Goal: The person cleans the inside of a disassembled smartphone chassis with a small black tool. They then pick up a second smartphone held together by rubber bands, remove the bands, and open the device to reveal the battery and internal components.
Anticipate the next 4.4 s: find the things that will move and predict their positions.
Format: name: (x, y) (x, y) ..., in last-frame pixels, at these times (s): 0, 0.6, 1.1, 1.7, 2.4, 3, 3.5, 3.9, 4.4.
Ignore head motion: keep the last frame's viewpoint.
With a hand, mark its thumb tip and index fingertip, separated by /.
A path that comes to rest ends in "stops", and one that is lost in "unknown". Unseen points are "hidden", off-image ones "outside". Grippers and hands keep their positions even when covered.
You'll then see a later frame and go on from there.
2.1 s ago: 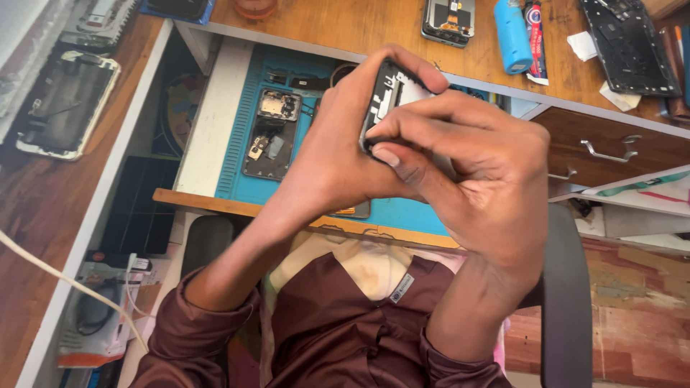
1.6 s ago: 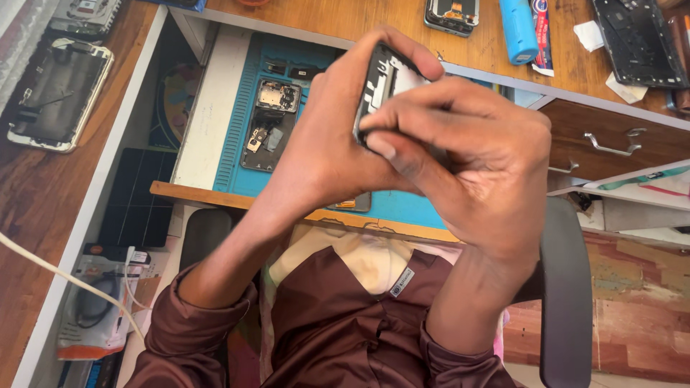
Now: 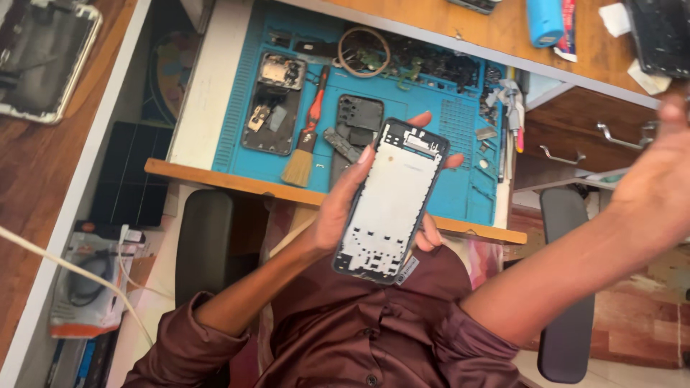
black and silver smartphone chassis: (391, 202) (368, 197) (370, 193) (369, 198) stops
left hand: (363, 139)/(422, 113) (342, 144)/(378, 102) (350, 142)/(384, 105) (353, 140)/(388, 101) (358, 144)/(394, 112) stops

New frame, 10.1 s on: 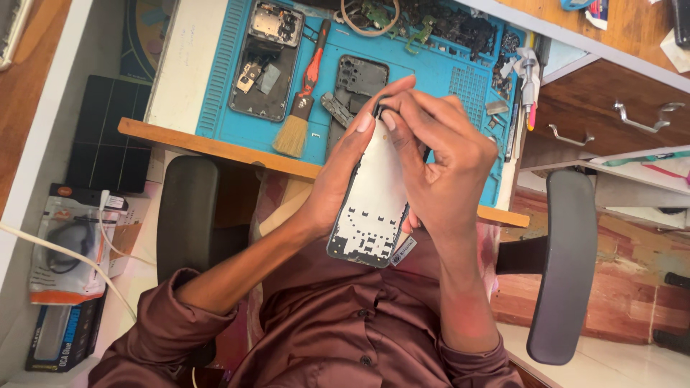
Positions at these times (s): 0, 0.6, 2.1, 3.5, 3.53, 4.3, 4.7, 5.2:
black and silver smartphone chassis: (376, 183) (382, 184) (391, 176) (388, 177) stops
small black scraping tool: (384, 108) (394, 106) (410, 102) (400, 110) (398, 111) (411, 106) stops
left hand: (366, 116)/(408, 81) (375, 116)/(415, 85) (381, 114)/(429, 85) (384, 111)/(422, 77) (384, 111)/(420, 77) (383, 111)/(431, 82) (380, 112)/(422, 88) (382, 112)/(428, 88)
right hand: (387, 117)/(392, 98) (398, 114)/(407, 96) (412, 111)/(420, 92) (402, 116)/(413, 101) (403, 117)/(413, 101) (413, 109)/(424, 102) (412, 110)/(425, 98) (414, 110)/(429, 97)

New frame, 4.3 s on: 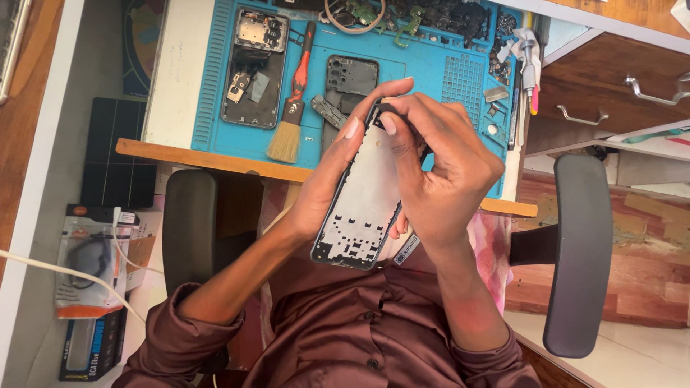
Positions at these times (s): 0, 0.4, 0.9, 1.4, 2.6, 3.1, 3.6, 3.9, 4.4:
small black scraping tool: (385, 109) (382, 107) (387, 105) (399, 102) (553, 86) (389, 114) (382, 118) stops
left hand: (352, 118)/(405, 82) (351, 119)/(398, 88) (352, 119)/(403, 88) (351, 123)/(406, 87) (330, 109)/(391, 77) (343, 119)/(402, 89) (347, 115)/(408, 86) (345, 112)/(408, 84) (346, 118)/(404, 93)
right hand: (387, 111)/(398, 103) (386, 113)/(398, 99) (389, 112)/(403, 98) (406, 111)/(416, 94) (557, 102)/(551, 97) (394, 131)/(408, 109) (386, 132)/(398, 116) stops

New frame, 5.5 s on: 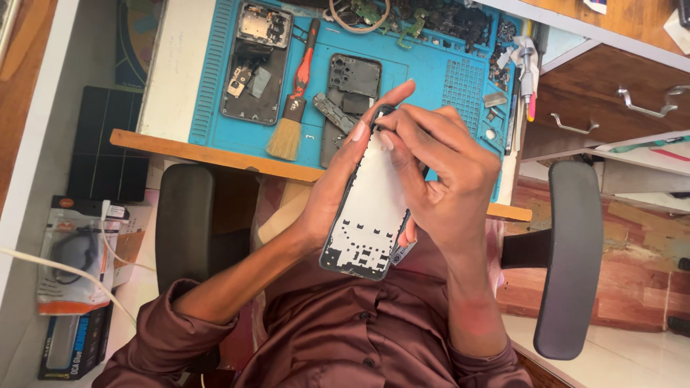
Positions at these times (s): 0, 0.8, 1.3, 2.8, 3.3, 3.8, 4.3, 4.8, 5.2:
small black scraping tool: (378, 128) (377, 130) (398, 114) (395, 116) (388, 119) (379, 130) (377, 133) (368, 137) (378, 138)
left hand: (360, 124)/(406, 88) (360, 120)/(403, 80) (353, 112)/(414, 84) (358, 119)/(412, 90) (361, 117)/(411, 89) (356, 116)/(413, 96) (357, 117)/(412, 93) (351, 111)/(406, 86) (360, 112)/(408, 94)
right hand: (385, 133)/(391, 116) (383, 136)/(389, 119) (399, 126)/(409, 111) (395, 127)/(406, 107) (390, 130)/(400, 111) (383, 138)/(392, 119) (380, 142)/(387, 124) (371, 145)/(376, 126) (383, 144)/(387, 125)

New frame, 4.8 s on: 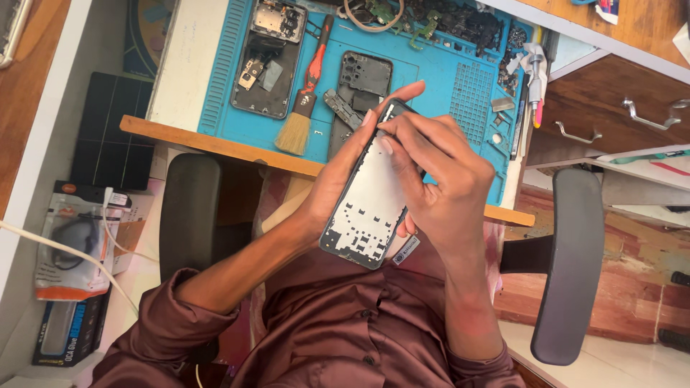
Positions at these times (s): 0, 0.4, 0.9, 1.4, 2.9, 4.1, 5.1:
left hand: (367, 105)/(422, 83) (374, 107)/(422, 92) (367, 105)/(416, 96) (368, 108)/(418, 90) (369, 107)/(425, 89) (366, 106)/(417, 94) (365, 109)/(413, 102)

